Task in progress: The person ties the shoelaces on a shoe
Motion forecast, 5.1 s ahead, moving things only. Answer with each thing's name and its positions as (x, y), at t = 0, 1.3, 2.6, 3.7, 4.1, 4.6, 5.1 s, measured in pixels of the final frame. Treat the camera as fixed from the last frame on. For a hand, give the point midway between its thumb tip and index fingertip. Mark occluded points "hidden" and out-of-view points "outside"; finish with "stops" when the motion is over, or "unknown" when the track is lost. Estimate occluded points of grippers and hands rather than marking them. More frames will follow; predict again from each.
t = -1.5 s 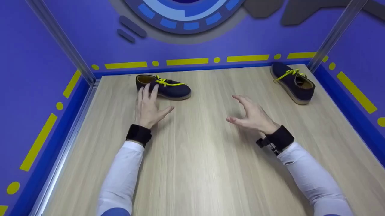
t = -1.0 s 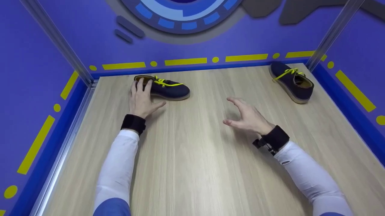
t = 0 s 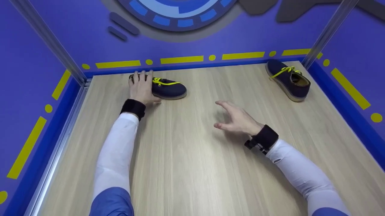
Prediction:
navy shoe with yellow laces: (159, 88) (158, 88) (162, 95) (173, 98) (177, 99) (184, 101) (186, 105)
yellow shoelace: (159, 82) (160, 83) (163, 85) (170, 86) (174, 87) (181, 89) (183, 93)
left hand: (159, 88) (155, 88) (161, 99) (170, 97) (174, 98) (180, 98) (183, 103)
right hand: (217, 116) (204, 118) (201, 117) (194, 111) (189, 105) (192, 105) (193, 110)

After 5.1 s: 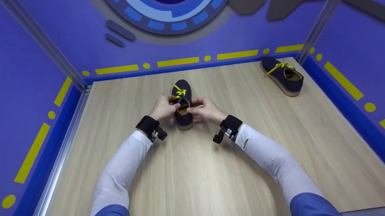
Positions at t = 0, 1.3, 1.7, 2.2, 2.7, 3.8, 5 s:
navy shoe with yellow laces: (183, 104) (191, 123) (193, 127) stops
yellow shoelace: (180, 93) (188, 111) (190, 115) (191, 117) (190, 117) (193, 110) (196, 108)
left hand: (180, 103) (187, 123) (190, 129) (185, 124) (187, 126) (192, 112) (199, 111)
right hand: (190, 109) (201, 125) (205, 130) (203, 125) (199, 119) (202, 106) (196, 100)

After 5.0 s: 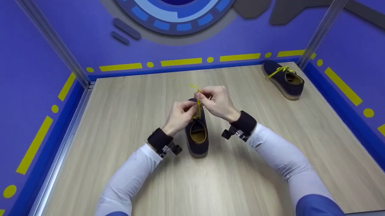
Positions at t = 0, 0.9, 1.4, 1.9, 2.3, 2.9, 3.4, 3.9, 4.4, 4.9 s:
left hand: (201, 109) (201, 110) (199, 110) (200, 108) (201, 110) (201, 109) (201, 109) (199, 108) (196, 104) (191, 107)
right hand: (198, 99) (199, 106) (204, 117) (201, 117) (198, 112) (195, 112) (195, 112) (195, 108) (199, 101) (205, 105)

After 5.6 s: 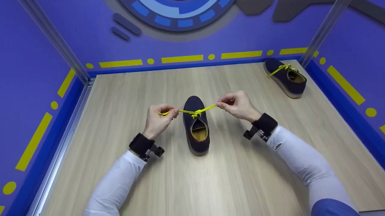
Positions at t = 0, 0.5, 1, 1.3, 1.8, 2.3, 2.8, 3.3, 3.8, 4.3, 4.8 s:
left hand: (181, 113) (175, 119) (172, 125) (173, 127) (183, 121) (191, 127) (192, 130) (196, 122) (198, 117) stops
right hand: (219, 107) (224, 112) (228, 121) (229, 122) (218, 117) (209, 119) (209, 119) (210, 121) (210, 121) (210, 114) (204, 107)

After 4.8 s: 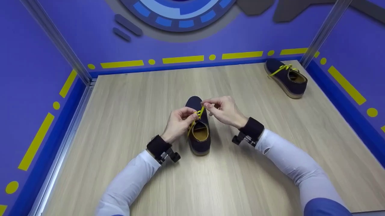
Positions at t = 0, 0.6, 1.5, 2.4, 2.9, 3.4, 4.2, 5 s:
left hand: (199, 118) (202, 119) (200, 117) (199, 113) (197, 115) (196, 115) (196, 115) (198, 126)
right hand: (205, 107) (189, 109) (200, 110) (199, 116) stops

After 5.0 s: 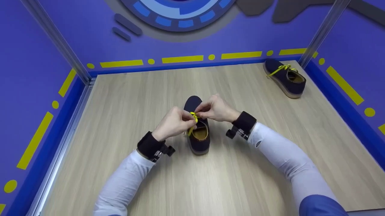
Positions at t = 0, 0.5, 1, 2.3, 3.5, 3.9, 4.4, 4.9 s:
yellow shoelace: (194, 118) (202, 120) (205, 116) (200, 118) (198, 114) stops
left hand: (198, 125) (206, 124) (209, 120) (201, 114) (199, 115) stops

